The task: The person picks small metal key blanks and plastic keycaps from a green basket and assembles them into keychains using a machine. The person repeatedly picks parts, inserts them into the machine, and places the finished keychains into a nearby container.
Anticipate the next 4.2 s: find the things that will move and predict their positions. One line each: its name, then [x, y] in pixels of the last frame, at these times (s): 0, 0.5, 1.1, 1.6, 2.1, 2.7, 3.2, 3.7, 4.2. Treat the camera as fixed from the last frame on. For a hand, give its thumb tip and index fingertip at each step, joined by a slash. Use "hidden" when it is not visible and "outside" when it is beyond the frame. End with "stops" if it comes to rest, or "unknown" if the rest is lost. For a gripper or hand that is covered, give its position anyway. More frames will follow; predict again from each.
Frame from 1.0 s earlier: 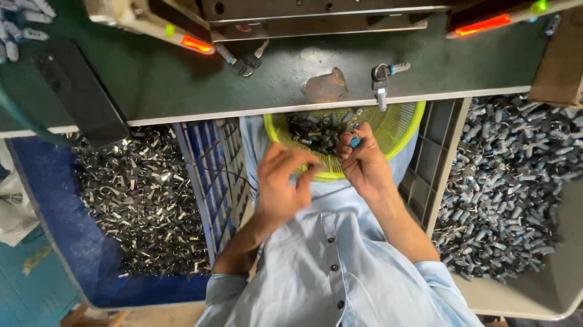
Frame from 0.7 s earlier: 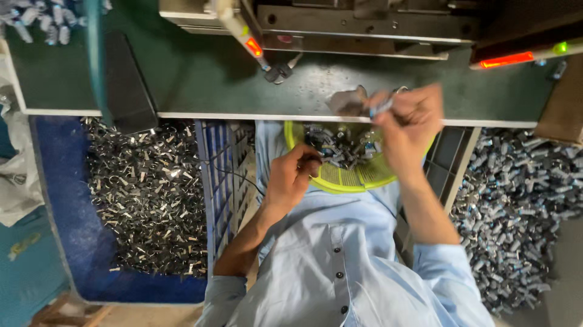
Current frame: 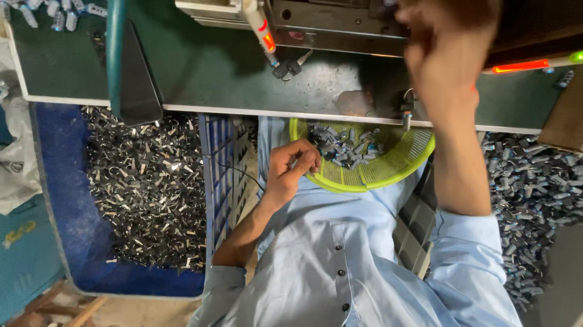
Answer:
black-headed keys on a ring: [302, 163] [321, 161] [176, 248] hidden hidden hidden hidden hidden hidden
grey lock cylinder with blue end: hidden [332, 164] [365, 137] hidden hidden hidden hidden hidden hidden
black-headed key set with silver tip: hidden hidden hidden hidden hidden [334, 155] [123, 245] hidden hidden
left hand: [311, 154]/[314, 164] [331, 164]/[328, 153] [221, 219]/[232, 204] [294, 187]/[305, 178] [326, 157]/[325, 150] [329, 146]/[331, 143] [186, 199]/[209, 192] [324, 167]/[324, 158] [339, 169]/[338, 161]
right hand: [416, 31]/[397, 28] [340, 165]/[338, 158] [364, 133]/[380, 129] unknown

